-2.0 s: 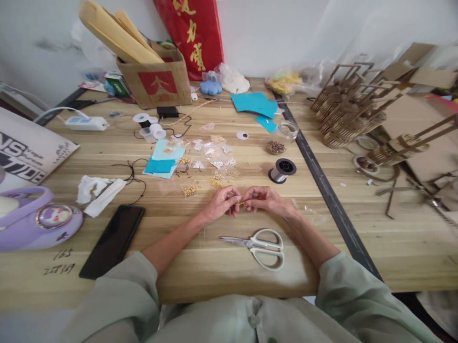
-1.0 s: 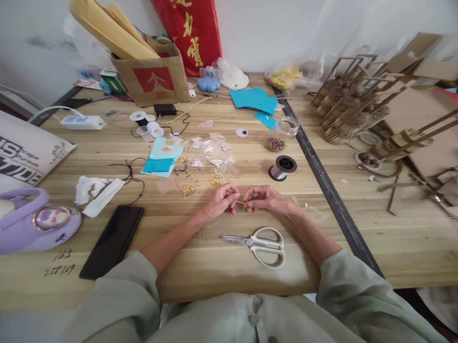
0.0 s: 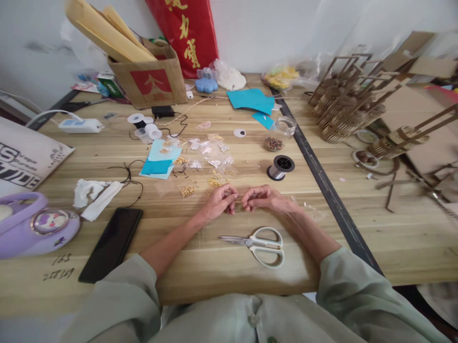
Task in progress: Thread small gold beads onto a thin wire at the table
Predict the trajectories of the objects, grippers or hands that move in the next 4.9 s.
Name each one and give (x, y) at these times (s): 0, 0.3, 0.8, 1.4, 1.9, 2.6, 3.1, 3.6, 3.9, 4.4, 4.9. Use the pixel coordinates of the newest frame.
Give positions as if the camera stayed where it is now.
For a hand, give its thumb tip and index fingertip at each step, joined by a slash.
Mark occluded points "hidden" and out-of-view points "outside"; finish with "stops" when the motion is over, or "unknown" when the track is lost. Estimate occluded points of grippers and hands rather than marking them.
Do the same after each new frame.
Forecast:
right hand: (249, 206)/(243, 204) (249, 207)/(243, 204) (247, 206)/(244, 202) (246, 204)/(245, 201) (245, 200)/(245, 198) (247, 196)/(246, 195) stops

